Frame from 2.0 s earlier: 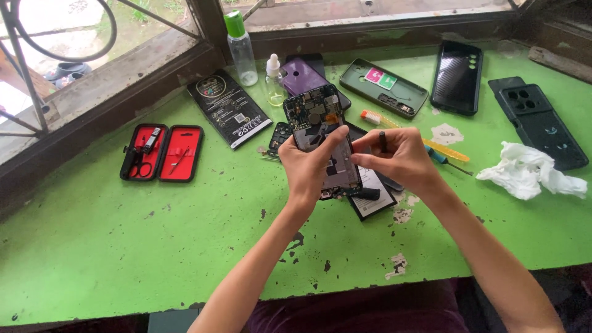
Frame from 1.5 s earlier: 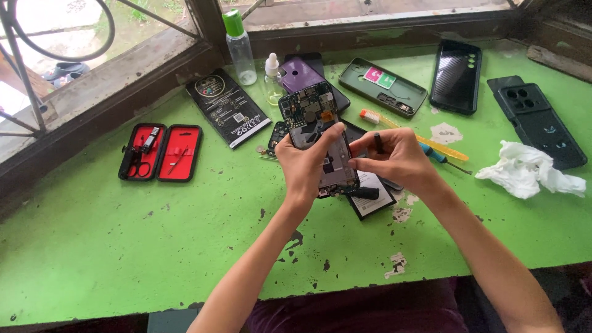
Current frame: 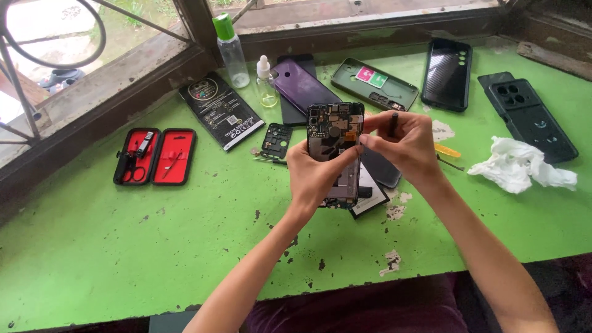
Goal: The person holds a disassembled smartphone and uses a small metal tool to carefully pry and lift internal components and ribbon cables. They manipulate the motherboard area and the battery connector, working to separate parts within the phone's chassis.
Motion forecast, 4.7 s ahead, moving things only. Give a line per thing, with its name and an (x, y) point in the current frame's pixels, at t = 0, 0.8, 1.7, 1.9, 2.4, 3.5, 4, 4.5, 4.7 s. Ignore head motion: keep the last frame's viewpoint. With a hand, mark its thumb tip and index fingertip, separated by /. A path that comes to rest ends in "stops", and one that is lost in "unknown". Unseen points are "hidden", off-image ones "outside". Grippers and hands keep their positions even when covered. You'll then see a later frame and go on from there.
small black-handled metal tool: (393, 126) (394, 127) (395, 126) (397, 126) (397, 128) (396, 127) (390, 124) (399, 120) (385, 138)
left hand: (370, 142)/(346, 160) (367, 140)/(339, 165) (369, 143)/(345, 167) (371, 143)/(347, 166) (372, 143)/(346, 168) (373, 145)/(344, 166) (361, 139)/(339, 160) (352, 139)/(334, 160) (353, 135)/(334, 157)
right hand: (356, 141)/(360, 123) (356, 138)/(361, 127) (362, 142)/(363, 131) (362, 141)/(364, 131) (363, 138)/(363, 131) (362, 143)/(364, 135) (363, 137)/(358, 130) (403, 121)/(388, 96) (382, 136)/(379, 126)

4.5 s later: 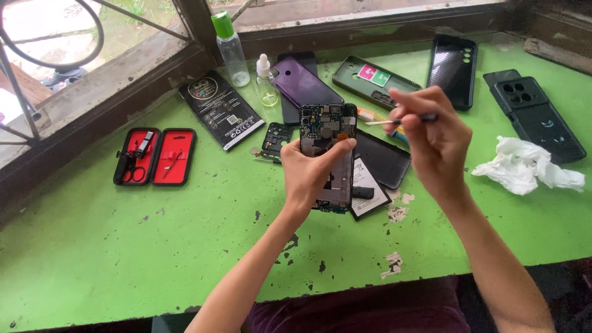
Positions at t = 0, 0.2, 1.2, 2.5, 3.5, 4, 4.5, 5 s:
disassembled smartphone: (327, 156) (324, 155) (325, 154) (325, 155) (325, 156) (326, 155) (317, 148) (303, 141)
small black-handled metal tool: (402, 120) (387, 138) (387, 139) (386, 143) (388, 136) (391, 132) hidden hidden
left hand: (353, 139)/(335, 161) (354, 135)/(335, 158) (355, 135)/(337, 155) (357, 133)/(338, 157) (359, 131)/(338, 157) (359, 131)/(340, 155) (345, 122)/(332, 147) (316, 117)/(312, 142)
right hand: (406, 121)/(391, 95) (385, 137)/(381, 126) (386, 138)/(378, 132) (388, 140)/(380, 136) (394, 133)/(381, 132) (400, 129)/(386, 131) (386, 127)/(374, 141) (337, 174)/(337, 154)

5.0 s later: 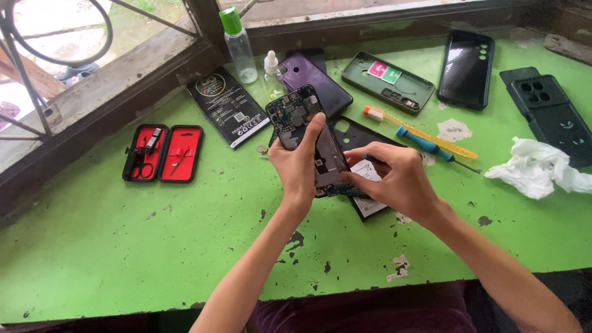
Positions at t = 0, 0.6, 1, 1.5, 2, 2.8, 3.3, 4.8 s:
disassembled smartphone: (310, 141) (316, 139) (325, 133) (328, 130) (328, 131) (328, 131) (330, 131) (345, 145)
small black-handled metal tool: hidden (377, 150) (386, 143) (391, 142) (390, 143) (392, 141) (395, 141) (412, 131)
left hand: (323, 116)/(319, 142) (332, 115)/(327, 134) (353, 136)/(329, 130) (364, 147)/(333, 125) (365, 144)/(334, 125) (361, 142)/(328, 126) (365, 144)/(330, 123) (379, 160)/(355, 129)
right hand: (344, 174)/(344, 155) (346, 172)/(350, 161) (345, 165)/(351, 154) (348, 164)/(356, 153) (348, 165)/(355, 155) (348, 159)/(356, 150) (352, 159)/(360, 150) (373, 147)/(379, 138)

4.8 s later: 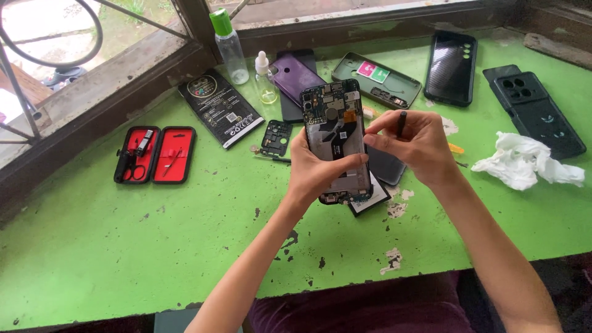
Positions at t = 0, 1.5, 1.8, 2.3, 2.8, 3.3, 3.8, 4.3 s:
disassembled smartphone: (337, 141) (337, 149) (339, 152) (341, 155) (341, 156) (342, 156) (343, 156) (340, 152)
small black-handled metal tool: (401, 126) (392, 136) (394, 135) (390, 139) (395, 133) (396, 130) (397, 130) (408, 123)
left hand: (370, 154)/(346, 125) (364, 140)/(346, 143) (366, 148)/(347, 147) (365, 154)/(347, 157) (366, 153)/(346, 154) (364, 158)/(348, 154) (364, 155)/(347, 156) (368, 148)/(350, 145)
right hand: (364, 143)/(369, 133) (359, 140)/(363, 134) (361, 137)/(367, 137) (360, 135)/(366, 139) (362, 134)/(369, 138) (359, 135)/(369, 135) (363, 136)/(370, 135) (368, 128)/(370, 116)

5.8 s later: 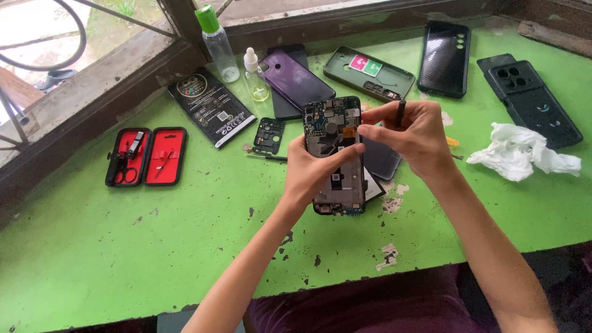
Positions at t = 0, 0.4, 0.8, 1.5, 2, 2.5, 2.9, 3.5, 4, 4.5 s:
disassembled smartphone: (335, 154) (331, 155) (334, 154) (323, 149) stops
small black-handled metal tool: (400, 115) (396, 117) (399, 115) (400, 88) (384, 116) (379, 119) stops
left hand: (372, 143)/(349, 149) (369, 134)/(345, 154) (371, 136)/(346, 157) (349, 134)/(328, 159) (351, 126)/(330, 157) (350, 126)/(331, 156) (346, 130)/(327, 156) (346, 130)/(329, 152) stops
right hand: (351, 131)/(359, 113) (349, 133)/(357, 118) (350, 131)/(358, 116) (397, 92)/(376, 86) (384, 115)/(374, 112) (378, 118)/(368, 115) (374, 120)/(365, 118) stops

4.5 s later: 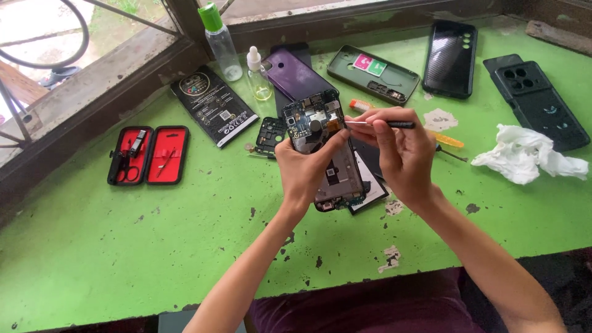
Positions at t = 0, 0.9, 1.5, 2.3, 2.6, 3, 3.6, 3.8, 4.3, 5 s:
disassembled smartphone: (325, 149) (321, 148) (316, 145) (293, 133) (293, 133) (291, 133) (290, 135) (290, 136) (291, 136) (311, 110)
small black-handled metal tool: (380, 123) (372, 128) (394, 114) (358, 142) (358, 142) (353, 143) (356, 143) (349, 150) (350, 145) (374, 121)
left hand: (351, 129)/(333, 151) (346, 125)/(333, 146) (333, 131)/(321, 149) (299, 115)/(295, 132) (298, 113)/(292, 130) (298, 119)/(293, 138) (291, 117)/(285, 137) (298, 111)/(293, 131) (289, 120)/(282, 132) (338, 144)/(300, 101)
right hand: (380, 124)/(370, 120) (371, 129)/(363, 121) (396, 114)/(381, 116) (328, 176)/(328, 157) (331, 175)/(332, 156) (330, 172)/(331, 155) (331, 170)/(330, 142) (328, 169)/(326, 139) (324, 168)/(322, 146) (342, 144)/(345, 119)

